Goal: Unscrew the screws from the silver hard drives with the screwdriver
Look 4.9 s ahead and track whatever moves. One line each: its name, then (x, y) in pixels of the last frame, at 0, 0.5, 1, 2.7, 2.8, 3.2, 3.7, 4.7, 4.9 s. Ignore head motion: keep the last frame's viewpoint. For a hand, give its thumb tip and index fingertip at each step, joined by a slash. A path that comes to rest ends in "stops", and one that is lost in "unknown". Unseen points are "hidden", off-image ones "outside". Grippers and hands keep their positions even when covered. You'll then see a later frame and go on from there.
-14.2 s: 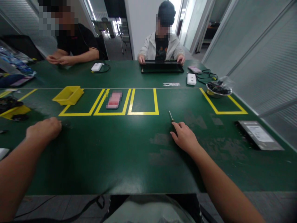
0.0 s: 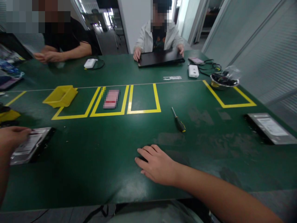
silver hard drive: (271, 128) (271, 128) (271, 128) (272, 119) (271, 114) (187, 124) (153, 138) (151, 140) (147, 143)
right hand: (141, 172)/(137, 160) (141, 171)/(136, 160) (142, 171)/(137, 160) (261, 118)/(286, 116) (260, 113)/(285, 109) (183, 131)/(191, 114) (149, 144)/(155, 128) (147, 152)/(153, 131) (142, 156)/(149, 134)

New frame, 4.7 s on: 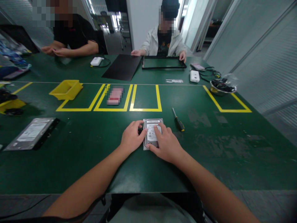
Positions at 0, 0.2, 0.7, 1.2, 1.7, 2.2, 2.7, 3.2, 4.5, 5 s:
silver hard drive: (153, 133) (149, 135) (145, 137) stops
left hand: (146, 129)/(145, 123) (145, 126)/(145, 121) (152, 134)/(152, 123) (152, 136)/(152, 123) (154, 137)/(153, 124) (154, 137)/(153, 124) (154, 137)/(153, 124) (154, 136)/(153, 124) (153, 136)/(153, 124) (146, 132)/(146, 120)
right hand: (148, 145)/(154, 127) (144, 148)/(150, 129) (160, 144)/(157, 134) (242, 121)/(249, 119) (244, 128)/(247, 126) (242, 124)/(244, 123) (237, 122)/(239, 121) (239, 124)/(239, 123) (237, 121)/(239, 123) (186, 112)/(186, 113)

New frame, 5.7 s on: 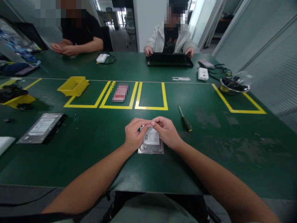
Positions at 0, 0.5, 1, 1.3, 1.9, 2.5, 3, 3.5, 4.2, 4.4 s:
left hand: (150, 124)/(151, 123) (146, 122)/(147, 122) (140, 118)/(141, 117) (140, 119)/(142, 119) (139, 119)/(142, 117) (140, 116)/(141, 116) (141, 118)/(142, 117) (142, 119)/(142, 120) (142, 121)/(144, 121) (143, 121)/(144, 122)
right hand: (150, 123)/(151, 125) (152, 131)/(146, 121) (144, 149)/(140, 138) (144, 148)/(140, 138) (143, 154)/(140, 138) (147, 158)/(141, 141) (150, 158)/(141, 143) (150, 158)/(142, 143) stops

